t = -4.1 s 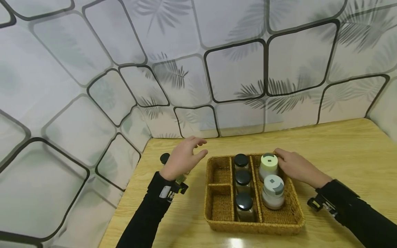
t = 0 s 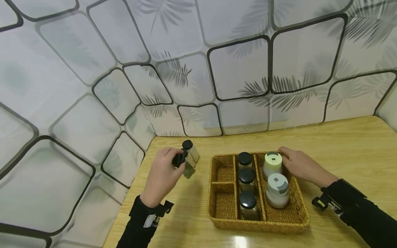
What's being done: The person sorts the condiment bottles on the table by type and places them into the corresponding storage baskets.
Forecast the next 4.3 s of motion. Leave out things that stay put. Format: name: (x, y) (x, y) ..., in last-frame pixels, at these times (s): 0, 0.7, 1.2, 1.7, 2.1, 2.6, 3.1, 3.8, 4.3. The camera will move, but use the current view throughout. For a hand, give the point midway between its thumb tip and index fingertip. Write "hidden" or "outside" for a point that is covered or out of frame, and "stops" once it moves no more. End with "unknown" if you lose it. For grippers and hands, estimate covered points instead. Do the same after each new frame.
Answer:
black-lidded jar of green spice: (184, 167) (193, 168) (203, 173) (213, 181) (217, 186) (221, 195) (224, 200) (226, 206) (226, 207)
left hand: (185, 157) (192, 159) (204, 167) (214, 175) (218, 180) (224, 189) (225, 195) (228, 200) (228, 202)

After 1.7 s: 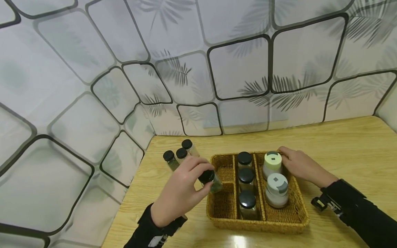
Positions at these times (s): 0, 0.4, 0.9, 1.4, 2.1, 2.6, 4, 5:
black-lidded jar of green spice: (212, 181) (216, 186) (221, 195) (224, 201) (225, 206) stops
left hand: (213, 175) (218, 180) (223, 189) (225, 195) (228, 200) (227, 202) (228, 204) (230, 204)

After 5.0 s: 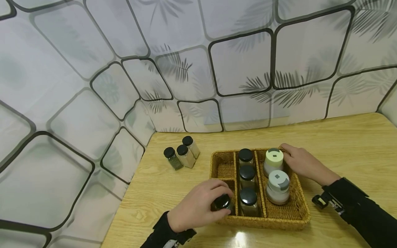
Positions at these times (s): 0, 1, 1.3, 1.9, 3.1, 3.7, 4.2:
left hand: (231, 202) (195, 158) (187, 152) (177, 149) (172, 151) stops

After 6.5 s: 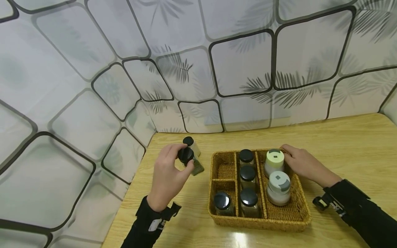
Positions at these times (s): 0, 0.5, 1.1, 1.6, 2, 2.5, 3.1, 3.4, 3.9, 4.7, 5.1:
black-lidded jar of green spice: (192, 162) (202, 164) (213, 168) (217, 173) (219, 175) (220, 178) (221, 181) (221, 182) stops
left hand: (190, 152) (200, 155) (211, 159) (217, 164) (220, 166) (221, 169) (222, 172) (223, 174) (224, 175) (226, 180) (226, 180)

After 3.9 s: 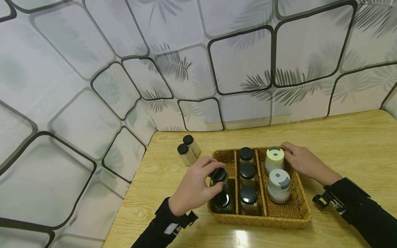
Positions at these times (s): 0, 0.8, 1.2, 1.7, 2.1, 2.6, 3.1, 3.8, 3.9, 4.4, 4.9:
left hand: (224, 173) (226, 178) (226, 179) (227, 180) (227, 180) (228, 180) (228, 180) (229, 180) (229, 178) (223, 172) (204, 156)

